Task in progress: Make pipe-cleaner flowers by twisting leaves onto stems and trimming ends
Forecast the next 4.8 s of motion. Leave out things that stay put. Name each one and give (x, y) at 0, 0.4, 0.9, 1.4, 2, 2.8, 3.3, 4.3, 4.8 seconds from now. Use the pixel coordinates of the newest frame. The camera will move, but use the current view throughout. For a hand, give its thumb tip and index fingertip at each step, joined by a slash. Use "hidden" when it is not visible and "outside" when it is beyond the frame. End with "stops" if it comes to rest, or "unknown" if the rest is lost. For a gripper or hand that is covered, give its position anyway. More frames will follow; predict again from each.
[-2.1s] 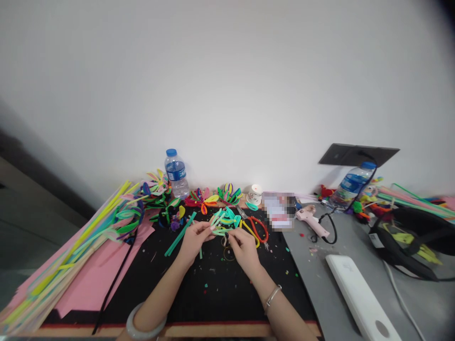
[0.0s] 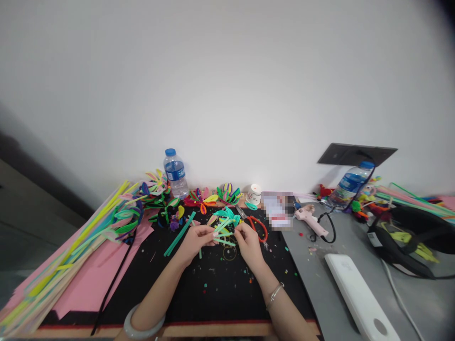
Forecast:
left hand: (219, 234)/(218, 235) (217, 232)/(216, 229) (218, 232)/(217, 229) (221, 238)/(222, 238) (220, 239)/(222, 236) (221, 240)/(227, 234) (224, 243)/(227, 245) (223, 242)/(222, 251) (225, 242)/(222, 259)
right hand: (236, 230)/(237, 237) (235, 231)/(237, 237) (229, 234)/(230, 233) (232, 230)/(233, 230) (234, 228)/(236, 232) (231, 231)/(233, 238) (225, 237)/(228, 242) (227, 236)/(232, 248) (228, 237)/(230, 249)

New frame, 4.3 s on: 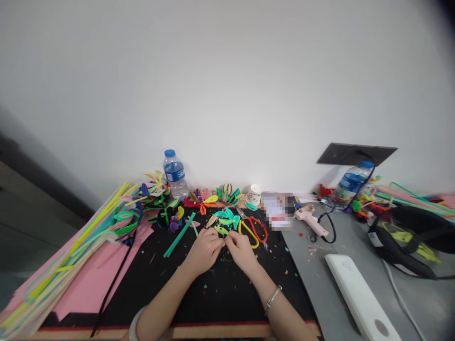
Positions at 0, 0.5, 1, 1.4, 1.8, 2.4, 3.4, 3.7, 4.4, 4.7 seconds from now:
light green pipe-cleaner leaf: (223, 239) (224, 244) (213, 256) (213, 248) (214, 229) (210, 225) (206, 227) (206, 229) (204, 240) (201, 245)
red and yellow scissors: (250, 226) (250, 226) (250, 226) (250, 226) (247, 225) (257, 226) (237, 240) (236, 241) (237, 245) (238, 246)
left hand: (222, 243)/(221, 252) (225, 243)/(221, 259) (224, 246)/(222, 258) (222, 237)/(224, 247) (215, 229)/(219, 238) (211, 226)/(214, 233) (207, 223)/(211, 230) (209, 224)/(211, 236) (210, 229)/(207, 240) (209, 231)/(203, 244)
right hand: (227, 237)/(231, 248) (227, 238)/(230, 249) (225, 240)/(229, 253) (240, 229)/(240, 227) (251, 234)/(252, 219) (260, 234)/(262, 231) (234, 246)/(241, 245) (232, 249)/(241, 247) (235, 253)/(245, 254) (236, 254)/(245, 256)

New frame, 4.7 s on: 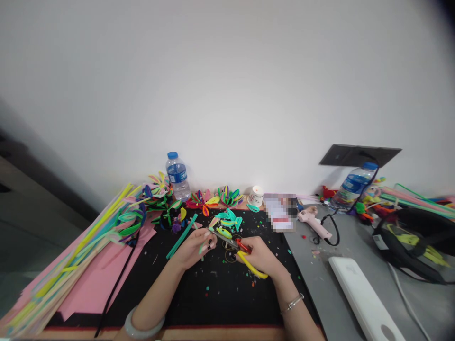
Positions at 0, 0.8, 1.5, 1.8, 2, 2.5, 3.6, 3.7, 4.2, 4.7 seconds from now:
light green pipe-cleaner leaf: (204, 246) (211, 225) (204, 228) (207, 231) (208, 233) (206, 226) (213, 219) (214, 218) (212, 225) (214, 222)
red and yellow scissors: (240, 248) (240, 242) (238, 245) (239, 247) (240, 248) (241, 244) (241, 239) (241, 238) (245, 236) (241, 238)
left hand: (212, 233)/(206, 246) (209, 226)/(214, 221) (210, 225)/(212, 229) (212, 229)/(210, 233) (211, 232)/(207, 236) (213, 227)/(213, 224) (215, 217)/(218, 218) (217, 216)/(218, 218) (219, 219)/(218, 221) (217, 220)/(216, 222)
right hand: (239, 256)/(248, 258) (235, 247)/(246, 253) (235, 251)/(246, 254) unknown

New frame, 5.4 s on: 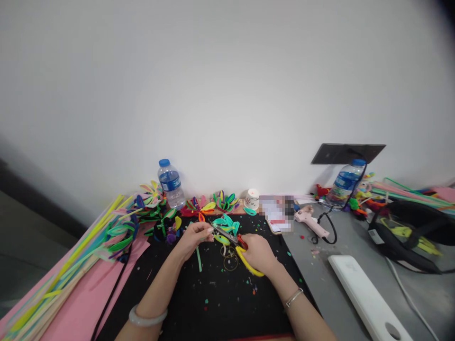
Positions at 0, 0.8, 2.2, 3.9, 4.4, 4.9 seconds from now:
light green pipe-cleaner leaf: (210, 230) (208, 233) (218, 233) (226, 240) (221, 240) (222, 241)
red and yellow scissors: (239, 244) (239, 249) (247, 232) (253, 234) stops
left hand: (213, 229)/(212, 233) (212, 234)/(209, 239) (221, 233)/(225, 228) (227, 238)/(225, 254) (223, 233)/(221, 250) (224, 235)/(220, 252)
right hand: (241, 246)/(243, 248) (234, 257)/(243, 255) (251, 237)/(252, 229) (236, 239)/(236, 249) stops

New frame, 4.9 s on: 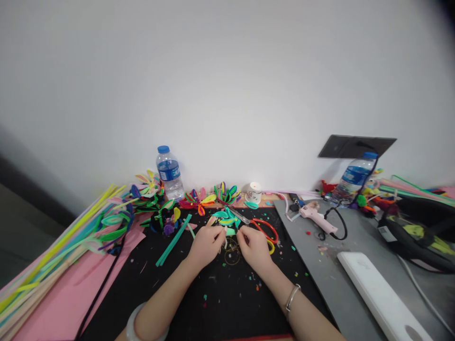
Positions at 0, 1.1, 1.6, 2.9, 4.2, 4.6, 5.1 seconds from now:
light green pipe-cleaner leaf: (224, 234) hidden hidden (220, 225) (220, 224) (215, 222) (222, 226)
teal pipe-cleaner stem: (176, 241) (192, 222) (181, 237) (226, 233) (227, 248) stops
teal pipe-cleaner stem: (172, 242) hidden (159, 251) (185, 248) stops
left hand: (226, 228)/(222, 246) (189, 222)/(192, 222) (194, 226)/(193, 226) (223, 219)/(222, 220) (222, 220)/(225, 217) (216, 216)/(221, 212) (227, 225)/(230, 219)
right hand: (240, 231)/(242, 244) (243, 227)/(240, 235) (242, 227)/(240, 238) (231, 244)/(230, 239) (234, 236)/(229, 239) (237, 233)/(237, 228) (244, 226)/(244, 225)

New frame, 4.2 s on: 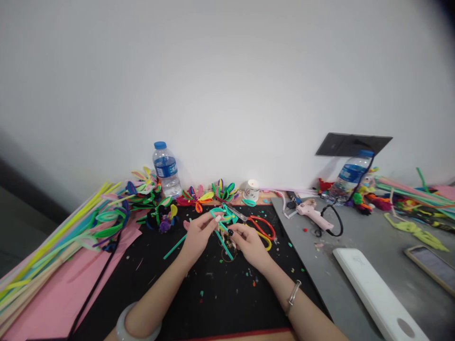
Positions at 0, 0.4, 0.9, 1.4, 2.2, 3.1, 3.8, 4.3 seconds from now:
light green pipe-cleaner leaf: (217, 221) (212, 218) (219, 222) (228, 231) (228, 236) (228, 229) (222, 222) (205, 214)
teal pipe-cleaner stem: (224, 243) (223, 243) (226, 245) (227, 248) (227, 249) (226, 248) (224, 244) (215, 231)
left hand: (219, 217)/(222, 214) (213, 212)/(218, 209) (224, 221)/(227, 215) (230, 232)/(227, 235) (231, 235)/(230, 244) (228, 232)/(233, 227) (225, 223)/(226, 215) (207, 209)/(211, 217)
right hand: (231, 233)/(226, 235) (234, 230)/(234, 225) (241, 222)/(241, 222) (234, 229)/(237, 230) (232, 230)/(236, 234) (240, 222)/(243, 229) (233, 227)/(237, 237) (228, 245)/(226, 243)

